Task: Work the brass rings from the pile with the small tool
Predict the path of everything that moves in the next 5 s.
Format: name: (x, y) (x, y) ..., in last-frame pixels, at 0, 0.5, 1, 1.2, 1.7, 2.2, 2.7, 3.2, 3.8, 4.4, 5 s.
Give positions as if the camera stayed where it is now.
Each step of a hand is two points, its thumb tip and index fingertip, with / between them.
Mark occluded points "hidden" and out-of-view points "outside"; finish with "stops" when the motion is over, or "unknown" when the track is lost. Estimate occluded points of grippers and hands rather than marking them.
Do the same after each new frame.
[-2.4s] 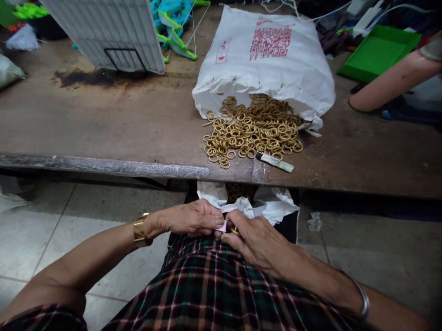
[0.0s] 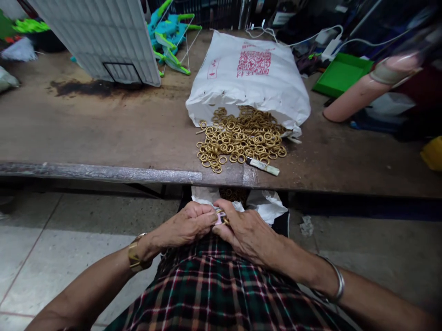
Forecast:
pink ribbon strap: (219, 220) (218, 217) (229, 190) (231, 181) (255, 176) (275, 171) (271, 162) (266, 165) (270, 165) (281, 176) (258, 189)
brass ring with stem: (224, 218) (238, 200) (252, 184) (267, 172) (305, 154) (326, 170) (310, 179) (324, 163) (333, 165) (301, 175) (263, 189)
left hand: (221, 214)/(211, 229) (222, 211)/(212, 225) (220, 195)/(213, 204) (211, 188)/(202, 195) (230, 188)/(219, 197) (247, 173)/(233, 183) (244, 149)/(234, 159) (253, 169)/(241, 175) (254, 169)/(244, 175) (294, 181)/(291, 182) (264, 187)/(251, 197)
right hand: (217, 225)/(216, 211) (219, 221)/(221, 220) (255, 175)/(246, 171) (273, 164)/(265, 163) (316, 148)/(304, 147) (325, 159)/(326, 171) (310, 171)/(318, 182) (328, 172)/(323, 165) (303, 162)/(306, 159) (289, 184)/(284, 181) (264, 186)/(266, 199)

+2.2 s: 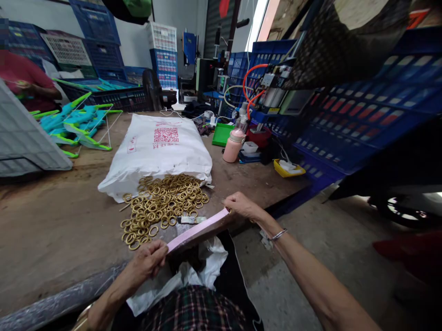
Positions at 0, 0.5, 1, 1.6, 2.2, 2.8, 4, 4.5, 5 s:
pink ribbon strap: (197, 229) (191, 222) (192, 223) (195, 221) (186, 248) (180, 263) (176, 284) (172, 272) (176, 265)
brass ring with stem: (230, 211) (225, 222) (232, 202) (237, 202) (199, 241) (187, 258) (184, 279) (178, 269) (192, 254)
left hand: (171, 245)/(163, 260) (164, 220)/(159, 233) (177, 236)/(171, 246) (179, 235)/(173, 245) (192, 252)/(198, 247) (180, 262)/(174, 278) (172, 282)/(169, 295) (170, 270)/(168, 283) (168, 271)/(162, 287)
right hand: (226, 203)/(231, 211) (222, 216)/(229, 223) (236, 209)/(232, 203) (220, 205)/(221, 202) (190, 255)/(191, 249) (187, 254)/(192, 268) (185, 265)/(183, 277) (181, 267)/(190, 281) (192, 242)/(203, 251)

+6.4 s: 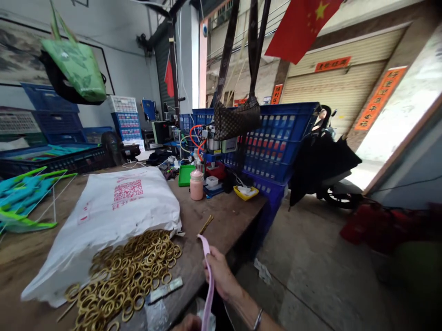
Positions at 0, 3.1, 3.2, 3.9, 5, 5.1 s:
pink ribbon strap: (210, 280) (238, 194) stops
small knife with pale wrapped handle: (164, 291) (160, 294) (162, 295) (175, 271) (154, 305) (149, 311)
right hand: (204, 253)/(201, 251) (172, 294)/(166, 287) (172, 295)/(167, 291) (172, 287)/(171, 270) (137, 322)/(142, 322) outside

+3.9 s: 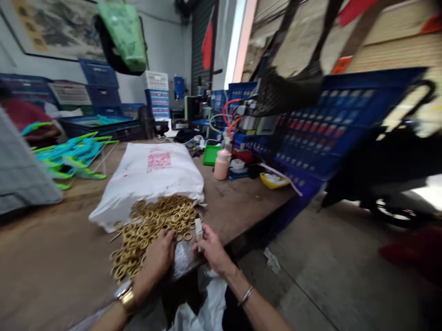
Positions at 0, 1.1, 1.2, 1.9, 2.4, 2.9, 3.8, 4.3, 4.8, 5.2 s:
small knife with pale wrapped handle: (199, 230) (179, 250) (175, 253) (171, 255) (170, 257) (158, 280) (166, 265) (142, 259) (154, 259) (152, 266)
brass ring: hidden (164, 262) (161, 266) (158, 283) (152, 280) (150, 284) (161, 298) (125, 324) hidden hidden
brass ring: hidden hidden hidden hidden hidden hidden hidden hidden (151, 265) (147, 277)
left hand: (173, 240)/(177, 236) (163, 265)/(165, 269) (161, 268)/(162, 273) (153, 285)/(156, 291) (148, 283)/(154, 284) (151, 283)/(153, 286) (156, 299)/(161, 310) (126, 305)/(132, 303) (132, 278)/(136, 281) (146, 277)/(148, 286)
right hand: (196, 241)/(195, 228) (168, 256)/(170, 257) (164, 261)/(167, 264) (165, 265)/(165, 266) (169, 262)/(167, 257) (170, 283)/(161, 282) (170, 269)/(169, 271) (147, 261)/(148, 255) (153, 262)/(154, 260) (149, 268)/(154, 276)

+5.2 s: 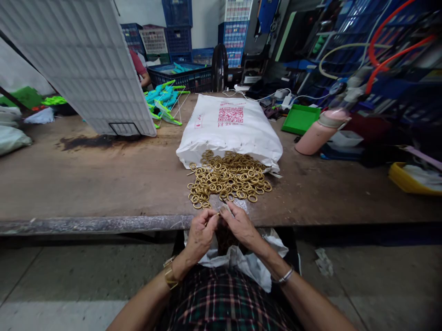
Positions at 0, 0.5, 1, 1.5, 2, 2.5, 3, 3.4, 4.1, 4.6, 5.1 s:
small knife with pale wrapped handle: (227, 209) (229, 209) (220, 217) (219, 220) (233, 200) (234, 196) (233, 208) (233, 209) (231, 213) (224, 222) (221, 223)
brass ring: (219, 214) (219, 216) (214, 217) (213, 218) (220, 225) (212, 233) hidden hidden hidden hidden hidden
brass ring: hidden hidden hidden hidden hidden hidden (224, 212) (219, 211) (220, 222) (217, 220) (213, 220)
left hand: (221, 214)/(219, 220) (218, 216)/(217, 224) (215, 217)/(213, 224) (214, 217)/(212, 224) (219, 223)/(224, 234) (215, 219)/(216, 225) (223, 217)/(222, 219) (217, 216)/(219, 220) (220, 222)/(219, 229) (217, 219)/(216, 226) (216, 219)/(217, 222)
right hand: (221, 208)/(222, 216) (222, 209)/(222, 217) (224, 224)/(219, 225) (223, 227)/(217, 226) (234, 205)/(232, 204) (233, 198)/(235, 196) (223, 214)/(225, 215) (222, 210)/(223, 215) (222, 214)/(226, 222) (227, 226)/(223, 229) (227, 228)/(222, 228)

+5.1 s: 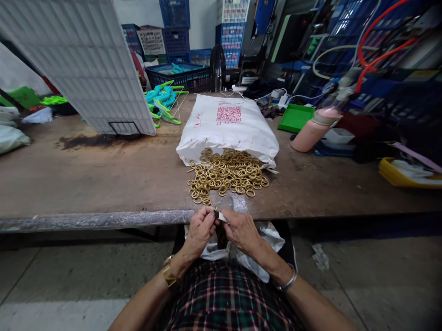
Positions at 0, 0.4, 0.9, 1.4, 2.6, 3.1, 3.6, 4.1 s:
small knife with pale wrapped handle: (220, 216) (222, 216) (226, 188) (237, 192) (233, 207) (223, 213) (229, 187) (233, 187)
brass ring: hidden hidden (206, 236) hidden hidden hidden (209, 232) (210, 225)
brass ring: (213, 212) (214, 214) (208, 230) hidden hidden hidden hidden hidden
brass ring: hidden hidden hidden (228, 193) (221, 208) (215, 209) (210, 226) (215, 217)
right hand: (227, 221)/(222, 221) (229, 217)/(225, 216) (226, 190)/(226, 186) (230, 194)/(230, 195) (225, 208)/(226, 215) (228, 216)/(223, 216) (228, 188)/(230, 186) (233, 190)/(233, 190)

